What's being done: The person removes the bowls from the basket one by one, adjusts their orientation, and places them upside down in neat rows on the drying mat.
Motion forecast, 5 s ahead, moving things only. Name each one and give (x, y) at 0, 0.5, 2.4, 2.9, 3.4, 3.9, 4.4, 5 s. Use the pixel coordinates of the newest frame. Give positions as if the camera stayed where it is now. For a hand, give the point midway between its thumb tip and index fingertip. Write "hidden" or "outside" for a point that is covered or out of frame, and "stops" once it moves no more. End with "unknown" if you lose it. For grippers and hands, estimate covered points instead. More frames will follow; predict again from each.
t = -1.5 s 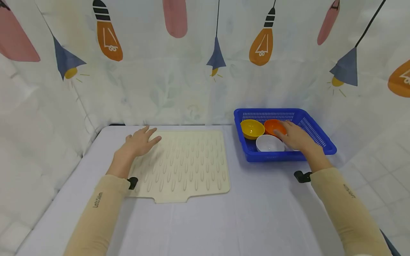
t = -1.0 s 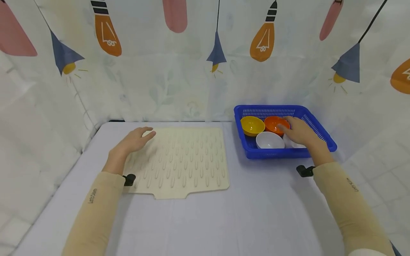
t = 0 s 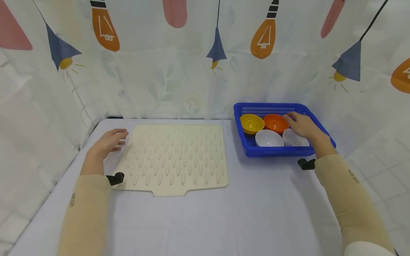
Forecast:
white bowl: (295, 139) (295, 139) hidden (294, 138) (295, 136) (296, 135) (297, 131) (285, 124)
left hand: (117, 130) (115, 133) (118, 145) stops

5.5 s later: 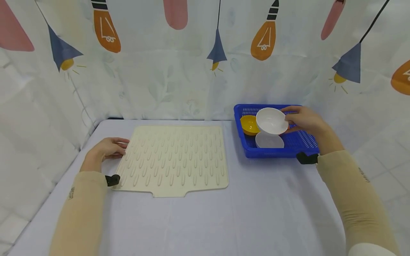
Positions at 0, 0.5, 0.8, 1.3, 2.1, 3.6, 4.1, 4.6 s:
white bowl: (272, 122) (261, 121) (253, 123) (240, 126) (219, 135) (206, 148) (205, 147) (203, 148)
left hand: (118, 148) (118, 148) (118, 148) (119, 148) (118, 148) (135, 135) (151, 133) (171, 135)
right hand: (277, 116) (266, 115) (258, 116) (245, 120) (223, 129) (209, 141) (208, 141) (206, 141)

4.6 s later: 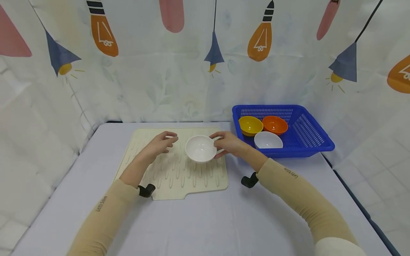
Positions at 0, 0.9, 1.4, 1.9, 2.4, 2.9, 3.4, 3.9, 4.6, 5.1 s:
left hand: (169, 137) (180, 142) (181, 142) (180, 141) (179, 141) (180, 143) (182, 146) (185, 149) (186, 155) (187, 159)

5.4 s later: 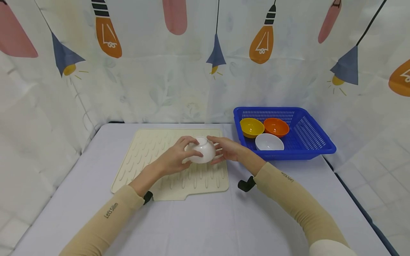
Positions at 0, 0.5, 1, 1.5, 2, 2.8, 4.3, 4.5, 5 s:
left hand: (188, 160) (189, 161) (189, 160) (190, 159) (194, 157) (195, 154) (193, 153) (192, 153) (190, 151)
right hand: (200, 141) (200, 141) (200, 142) (200, 142) (200, 143) (198, 143) (200, 148) (200, 148) (197, 148)

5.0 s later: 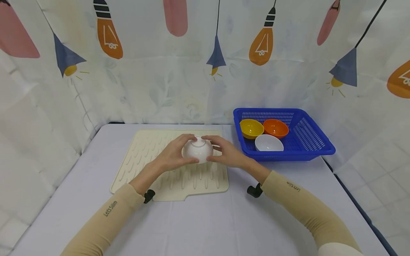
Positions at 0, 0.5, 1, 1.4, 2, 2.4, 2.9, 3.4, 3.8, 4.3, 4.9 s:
white bowl: (198, 151) (196, 149) (187, 147) (179, 144) (169, 143) (162, 142) stops
left hand: (190, 151) (187, 150) (178, 148) (170, 145) (160, 143) (153, 142) (149, 143) (148, 143) (148, 142) (148, 142) (150, 139)
right hand: (197, 149) (193, 149) (183, 147) (175, 144) (164, 142) (158, 142) (154, 142) (157, 141) (164, 141) (171, 144) (179, 154)

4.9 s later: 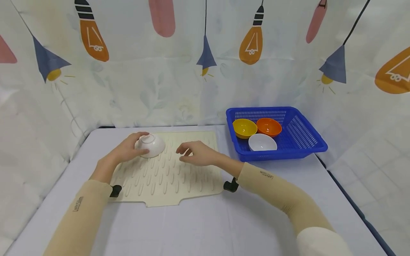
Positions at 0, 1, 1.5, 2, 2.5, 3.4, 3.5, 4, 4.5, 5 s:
left hand: (140, 143) (116, 146) (109, 152) (107, 162) stops
right hand: (171, 157) (196, 146) (210, 136) (221, 128) (234, 119) (260, 116) (263, 115) (275, 117) (278, 119) (274, 123)

